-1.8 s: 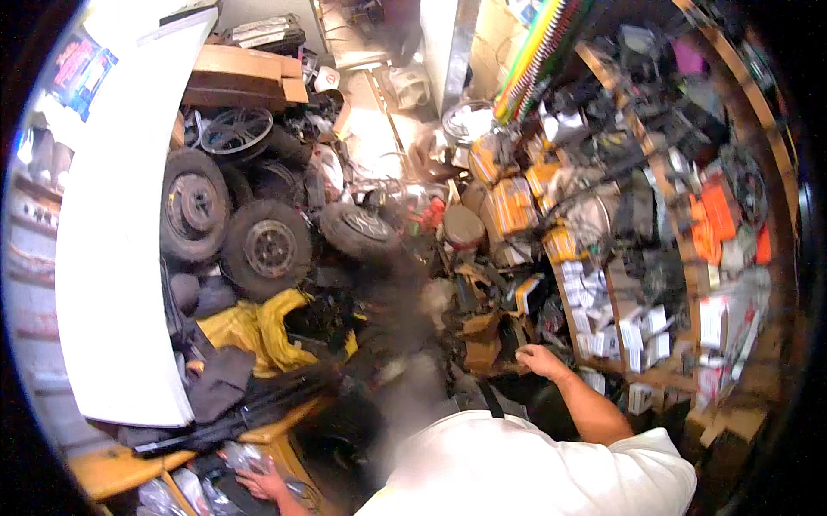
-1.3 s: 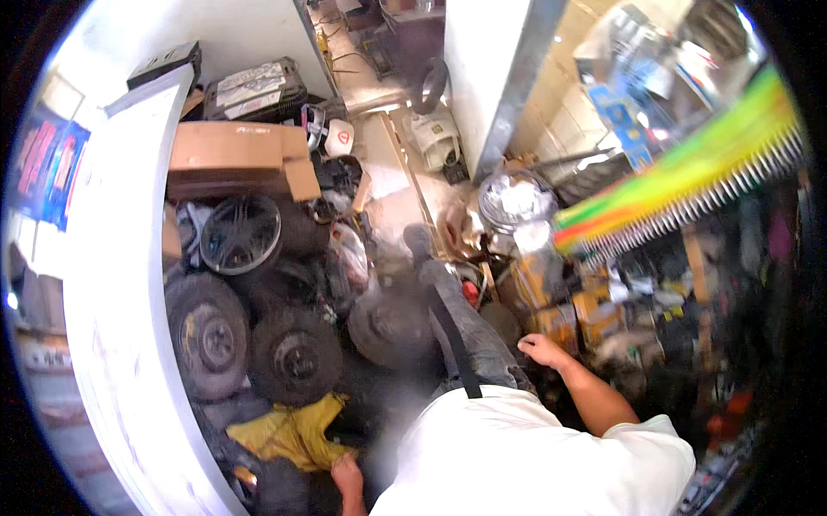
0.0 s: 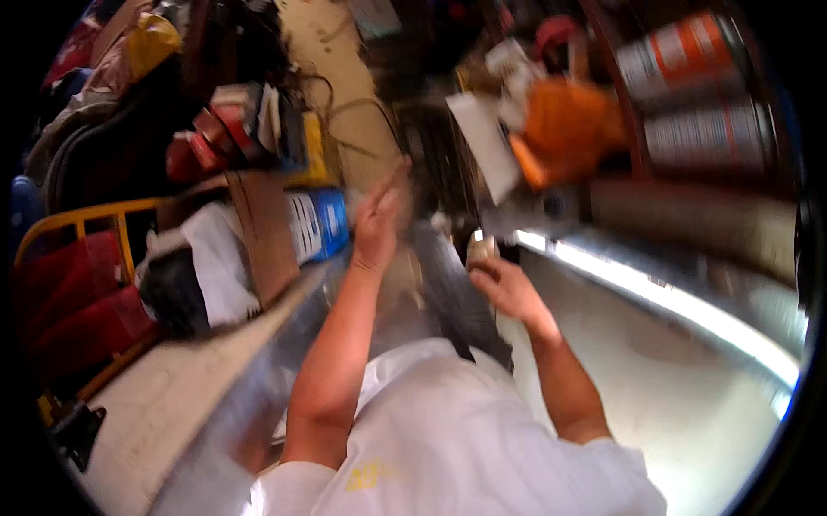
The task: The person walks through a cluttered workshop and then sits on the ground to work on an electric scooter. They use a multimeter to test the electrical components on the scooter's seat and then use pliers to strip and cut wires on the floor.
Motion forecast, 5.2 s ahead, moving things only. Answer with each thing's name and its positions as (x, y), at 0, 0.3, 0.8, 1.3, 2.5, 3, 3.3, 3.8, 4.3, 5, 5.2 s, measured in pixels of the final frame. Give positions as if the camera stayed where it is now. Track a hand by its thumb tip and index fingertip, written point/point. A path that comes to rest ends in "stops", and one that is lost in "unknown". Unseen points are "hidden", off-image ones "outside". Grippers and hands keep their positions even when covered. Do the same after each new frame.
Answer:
left hand: (394, 201)/(402, 176) (352, 91)/(366, 92) (253, 62)/(268, 81) (209, 4)/(220, 7) unknown
right hand: (473, 278)/(472, 263) (470, 187)/(470, 183) (451, 63)/(460, 72) outside outside unknown

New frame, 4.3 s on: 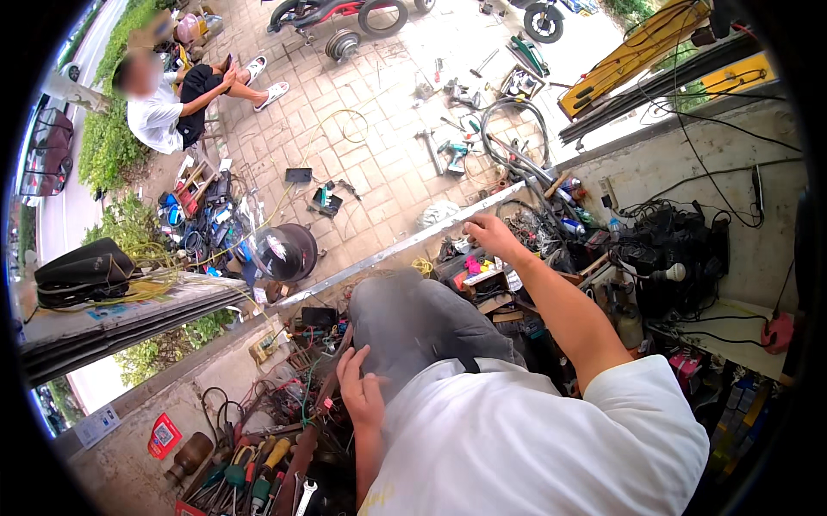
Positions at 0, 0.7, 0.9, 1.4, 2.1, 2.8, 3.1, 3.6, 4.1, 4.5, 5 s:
left hand: (366, 376)/(369, 353) (308, 222)/(315, 233) (288, 224)/(298, 235) (349, 212)/(355, 217) (435, 181)/(437, 183) (398, 217)/(402, 217) (391, 201)/(397, 203) (417, 183)/(420, 190) (424, 409)/(429, 408) (390, 338)/(395, 344) (422, 236)/(430, 232)
right hand: (467, 226)/(465, 228) (456, 249)/(457, 250) (460, 183)/(462, 189) (447, 111)/(452, 116) (326, 87)/(330, 90) (391, 61)/(396, 64) (429, 60)/(432, 61) (447, 45)/(453, 49) (388, 67)/(391, 66) (388, 94)/(390, 96) (395, 85)/(400, 86)

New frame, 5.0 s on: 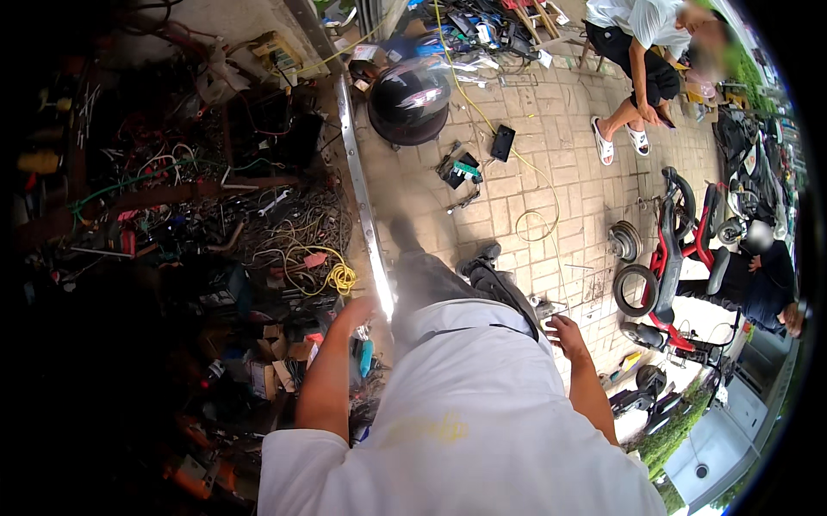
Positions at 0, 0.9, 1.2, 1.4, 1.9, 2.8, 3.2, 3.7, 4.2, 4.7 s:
left hand: (377, 301)/(381, 306) (550, 224)/(538, 217) (595, 236)/(585, 227) (617, 255)/(599, 244) (626, 273)/(618, 264) (660, 332)/(657, 327) (646, 371)/(645, 365) (633, 372)/(633, 371) (620, 362)/(618, 369) (619, 359)/(617, 364)
right hand: (553, 319)/(550, 316) (483, 354)/(475, 348) (466, 347)/(459, 340) (469, 343)/(463, 336) (477, 313)/(475, 305) (583, 399)/(577, 396) (616, 408)/(613, 405) (623, 377)/(615, 377) (622, 373)/(615, 369) (613, 371)/(609, 372)

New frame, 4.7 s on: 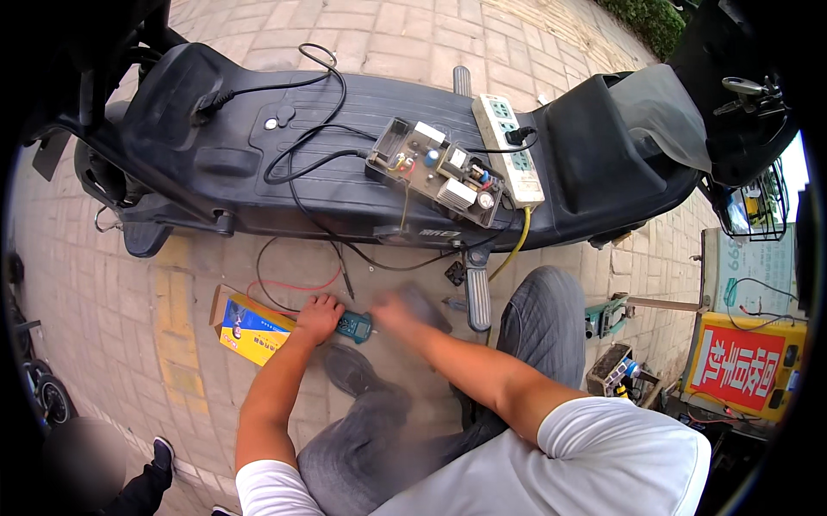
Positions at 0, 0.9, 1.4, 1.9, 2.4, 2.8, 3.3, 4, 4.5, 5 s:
teal multimeter: (351, 325) (335, 280) (39, 336) (236, 131) (277, 147) stops
red test probe with lead: (342, 262) (413, 329) (480, 387) (688, 195) (465, 137) (413, 140) (435, 117) (418, 130) (411, 128) (410, 123)
black test probe with lead: (348, 284) (348, 284) (494, 384) (679, 171) (433, 96) (367, 105) (322, 139) (354, 151) (361, 148) (384, 140)
left hand: (333, 328)/(337, 307) (306, 301)/(323, 301) (42, 372)/(41, 335) (219, 182)/(242, 181) (252, 199)/(244, 190) (357, 122)/(354, 105) (362, 148)/(362, 136) (384, 159)/(378, 148) (385, 157)/(381, 150) (399, 150)/(395, 139)
right hand: (370, 309)/(376, 297) (346, 362)/(340, 356) (468, 382)/(459, 372) (632, 213)/(676, 191) (503, 126)/(494, 93) (427, 136)/(424, 97) (456, 122)/(452, 113) (421, 122)/(422, 114) (413, 122)/(411, 115) (414, 116)/(412, 110)

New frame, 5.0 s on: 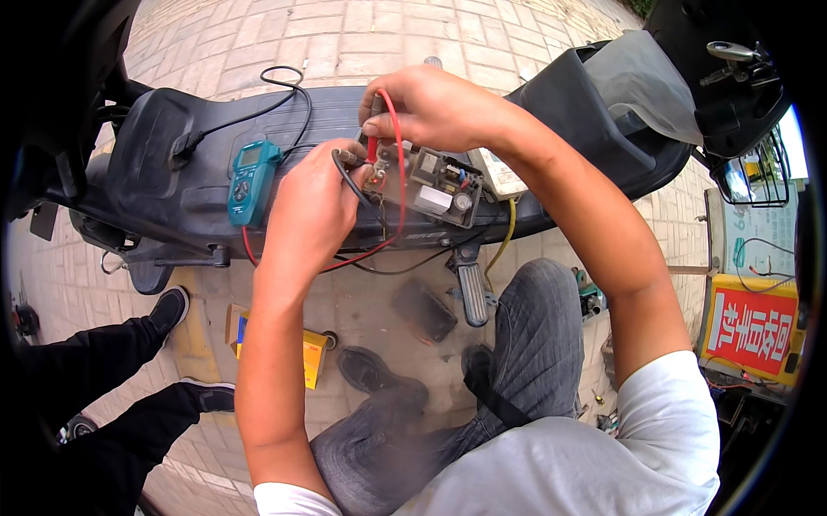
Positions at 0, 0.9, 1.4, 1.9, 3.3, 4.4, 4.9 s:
red test probe with lead: (373, 135) (397, 116) (399, 142) (396, 147) (373, 122) (354, 313) (354, 313)
black test probe with lead: (349, 159) (407, 144) (416, 153) (422, 145) (399, 125) (368, 329) (368, 329)
left hand: (365, 167)/(360, 155) (390, 162)/(371, 164) (380, 168)/(356, 167) (275, 195)/(226, 176) (352, 186)/(357, 153) unknown
right hand: (375, 130)/(373, 122) (386, 138)/(382, 130) (374, 134)/(381, 136) (374, 140)/(381, 139) (368, 148)/(374, 140) (399, 371)/(380, 352) (497, 134)/(490, 126)

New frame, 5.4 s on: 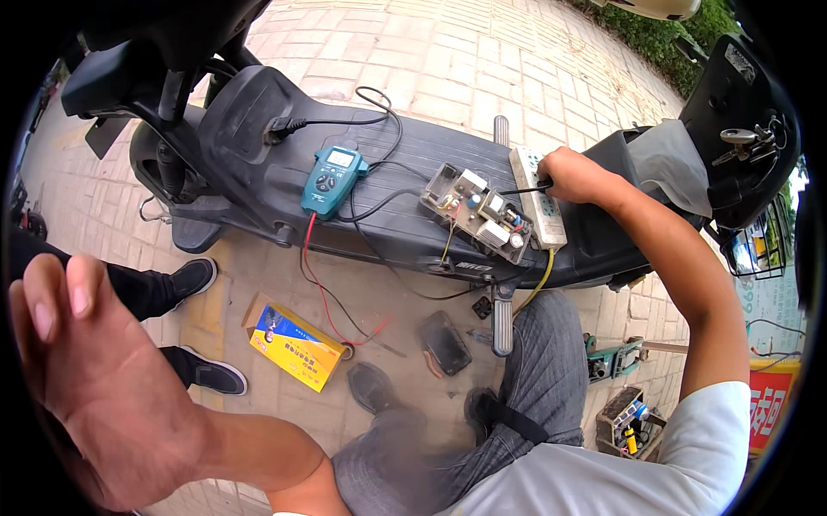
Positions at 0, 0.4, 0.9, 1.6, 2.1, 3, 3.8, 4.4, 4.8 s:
teal multimeter: (332, 179) (332, 179) (332, 179) (332, 179) (345, 168) (242, 304) hidden hidden hidden
right hand: (556, 188)/(550, 182) (555, 183)/(548, 175) (540, 177)/(546, 175) (537, 186)/(542, 186) (519, 243)/(534, 207) (520, 280)/(545, 199) unknown

